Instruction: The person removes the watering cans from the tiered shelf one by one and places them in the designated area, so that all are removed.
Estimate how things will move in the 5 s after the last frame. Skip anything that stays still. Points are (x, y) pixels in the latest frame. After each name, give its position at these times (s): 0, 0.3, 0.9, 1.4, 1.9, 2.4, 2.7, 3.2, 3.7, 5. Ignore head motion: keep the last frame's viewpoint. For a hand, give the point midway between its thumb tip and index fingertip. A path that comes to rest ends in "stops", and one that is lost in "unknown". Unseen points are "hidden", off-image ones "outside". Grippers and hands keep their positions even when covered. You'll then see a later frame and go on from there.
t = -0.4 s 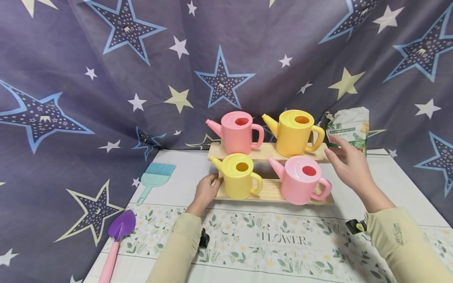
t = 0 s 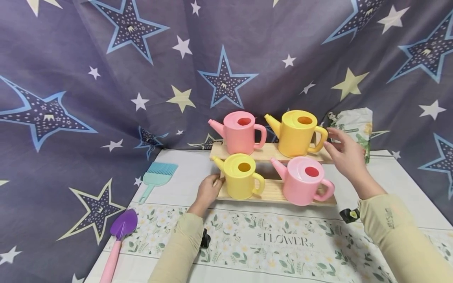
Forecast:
golden yellow watering can: (297, 134) (297, 134) (298, 134) (312, 129) (337, 128) (366, 136) (373, 146) (364, 159) (354, 166) (344, 170)
right hand: (319, 135) (317, 137) (317, 139) (332, 138) (358, 139) (388, 149) (395, 159) (382, 170) (371, 175) (370, 162)

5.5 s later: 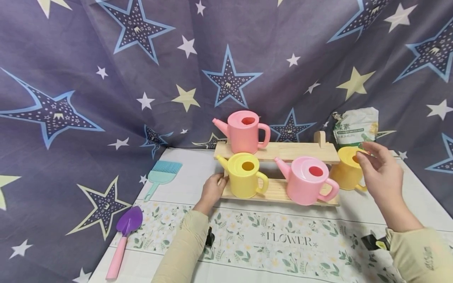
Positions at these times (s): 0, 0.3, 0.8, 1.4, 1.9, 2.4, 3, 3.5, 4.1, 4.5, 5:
coral pink watering can: (243, 132) (243, 132) (243, 132) (243, 132) (243, 132) (244, 133) (256, 127) (280, 123) (318, 126) (343, 133) (380, 145)
right hand: (354, 148) (329, 143) (292, 140) (265, 138) (261, 134) (261, 140) (273, 135) (299, 133) (337, 138) (366, 147) (407, 161)

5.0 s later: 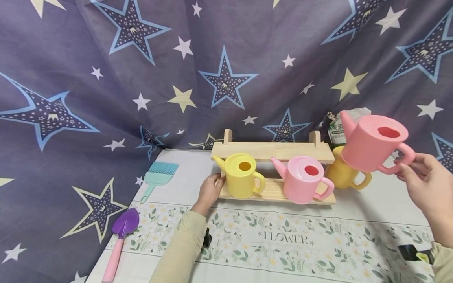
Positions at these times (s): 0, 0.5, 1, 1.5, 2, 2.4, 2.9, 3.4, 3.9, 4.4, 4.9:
coral pink watering can: (373, 144) (403, 157) (394, 170) (387, 175) stops
light pink watering can: (303, 180) (303, 180) (303, 180) (303, 180) (303, 180) (303, 180) (303, 180) (303, 180) (304, 179) (304, 180) (311, 185)
right hand: (398, 159) (427, 174) (415, 185) (408, 191) (411, 179) (367, 180) (335, 185) (324, 185) (323, 186) (322, 189) (330, 194)

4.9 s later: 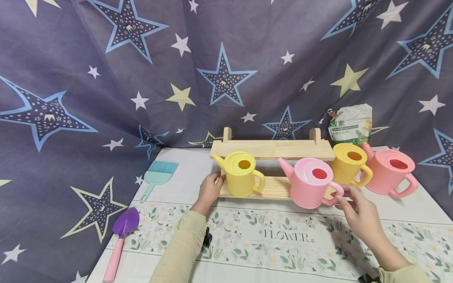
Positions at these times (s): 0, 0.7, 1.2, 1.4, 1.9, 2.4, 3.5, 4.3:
light pink watering can: (311, 183) (346, 186) (367, 190) (369, 193) (363, 199) stops
right hand: (330, 192) (367, 200) (391, 205) (392, 207) (385, 213) (384, 215) (344, 192) (293, 186)

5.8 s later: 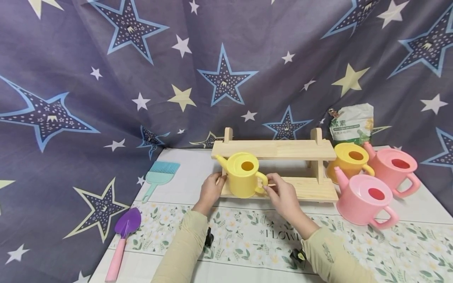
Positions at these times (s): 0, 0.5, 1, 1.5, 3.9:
light yellow watering can: (243, 175) (256, 178) (273, 178) (300, 176) (427, 208)
right hand: (259, 182) (273, 187) (293, 188) (321, 190) outside

